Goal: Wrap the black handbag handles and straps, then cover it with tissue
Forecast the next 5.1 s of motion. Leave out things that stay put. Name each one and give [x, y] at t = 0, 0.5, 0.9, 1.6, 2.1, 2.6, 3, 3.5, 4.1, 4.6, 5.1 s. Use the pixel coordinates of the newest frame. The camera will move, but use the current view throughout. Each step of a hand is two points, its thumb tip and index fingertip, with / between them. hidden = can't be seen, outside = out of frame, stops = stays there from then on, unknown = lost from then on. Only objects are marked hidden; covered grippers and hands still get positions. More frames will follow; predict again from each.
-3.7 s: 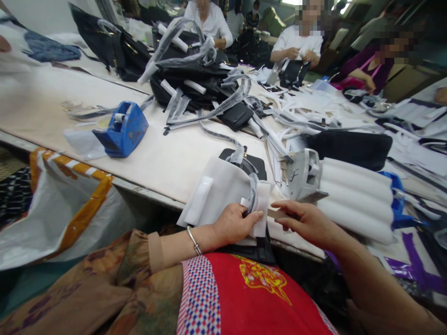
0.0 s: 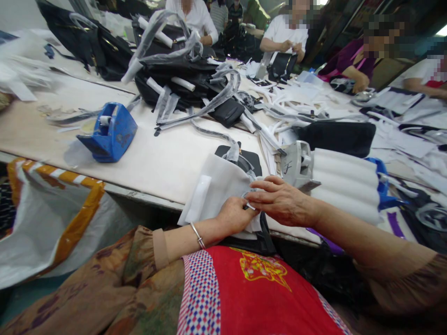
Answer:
clear tape strip: hidden hidden hidden hidden hidden [311, 180] [309, 178] [306, 193] [252, 202] stops
right hand: [263, 211]/[250, 209] [265, 208]/[253, 202] [276, 203]/[272, 190] [258, 204]/[264, 210] [260, 210]/[256, 212] [325, 177]/[320, 182] [318, 174]/[319, 179] [306, 191]/[310, 198] [259, 204]/[262, 215] [255, 202]/[262, 216] [260, 206]/[260, 204]

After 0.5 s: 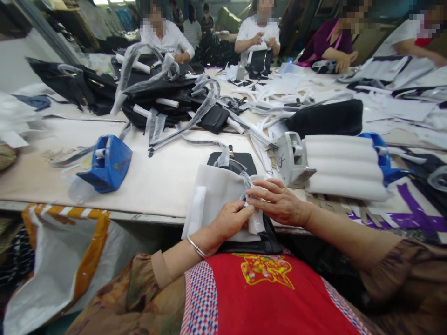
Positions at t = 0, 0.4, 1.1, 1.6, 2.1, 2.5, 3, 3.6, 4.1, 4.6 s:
clear tape strip: hidden hidden hidden hidden [308, 169] [305, 166] [304, 183] [251, 203] stops
right hand: [262, 208]/[248, 203] [270, 200]/[264, 188] [253, 205]/[262, 209] [256, 211]/[254, 213] [318, 163]/[314, 169] [311, 162]/[312, 166] [302, 181]/[307, 188] [256, 204]/[260, 214] [251, 203]/[261, 216] [257, 207]/[257, 204]

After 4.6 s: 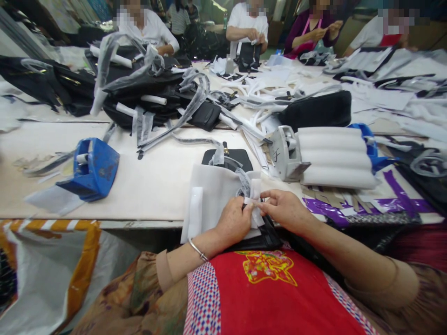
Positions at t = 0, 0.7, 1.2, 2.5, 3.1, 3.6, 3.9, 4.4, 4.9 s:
black handbag with white foam cover: [223, 196] [224, 193] [223, 194] [220, 198] [229, 210] stops
coiled plastic-wrapped strap: [244, 188] [239, 184] [243, 186] [241, 178] [239, 200] stops
small white foam piece: hidden hidden hidden hidden hidden hidden hidden [278, 167] [273, 160]
left hand: [250, 204]/[249, 211] [253, 203]/[256, 205] [256, 204]/[255, 206] [258, 223]/[263, 199] [277, 179]/[286, 171] [282, 170]/[277, 174] [273, 165]/[268, 167] [274, 172]/[270, 172] unknown
right hand: [256, 204]/[256, 201] [259, 200]/[254, 199] [262, 194]/[259, 200] [273, 196]/[266, 186] [290, 193]/[283, 195] [293, 193]/[287, 195] [293, 192]/[287, 195] stops

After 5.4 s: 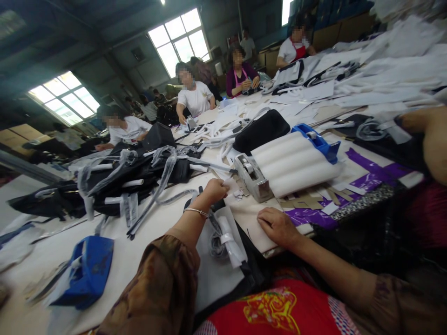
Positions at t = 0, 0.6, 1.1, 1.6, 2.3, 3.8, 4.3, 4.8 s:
small white foam piece: [230, 186] [229, 193] [219, 202] [201, 234] [160, 244] [176, 234] [174, 232] [173, 252]
left hand: [231, 187]/[228, 191] [232, 195]/[228, 198] [215, 204]/[220, 206] [201, 241]/[209, 235] [153, 246]/[168, 242] [174, 236]/[178, 240] [164, 238]/[169, 237] [170, 254]/[164, 239]
right hand: [261, 219]/[259, 224] [244, 202]/[242, 204] [222, 204]/[233, 209] [202, 232]/[208, 238] [164, 243]/[176, 248] [174, 228]/[185, 231] [179, 232]/[186, 235] [172, 269]/[177, 273]

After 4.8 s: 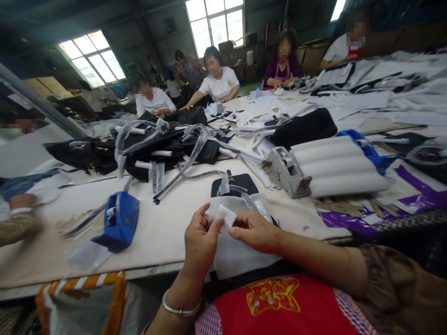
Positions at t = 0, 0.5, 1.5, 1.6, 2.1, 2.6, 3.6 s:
small white foam piece: [225, 218] [226, 231] [185, 222] [186, 222] [221, 234] [226, 242] [229, 226]
left hand: [222, 219]/[211, 206] [225, 234]/[228, 231] [186, 221]/[187, 224] [185, 223]/[186, 226] [215, 240]/[221, 226] [216, 245]/[217, 229] [229, 228]/[228, 233]
right hand: [230, 232]/[232, 236] [251, 216]/[253, 222] [266, 213]/[266, 214] [266, 211]/[265, 211] [223, 240]/[224, 244] [226, 238]/[235, 247] [243, 221]/[245, 227]

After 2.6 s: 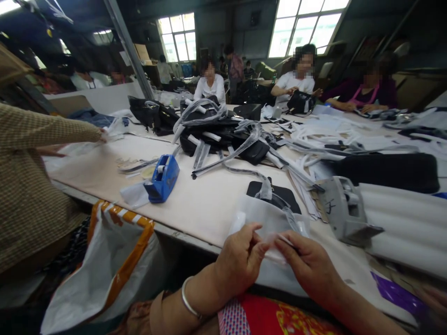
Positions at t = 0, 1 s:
small white foam piece: [272, 248] [278, 233]
left hand: [266, 245]/[264, 229] [278, 235]/[271, 239]
right hand: [274, 243]/[277, 256] [298, 236]/[295, 243]

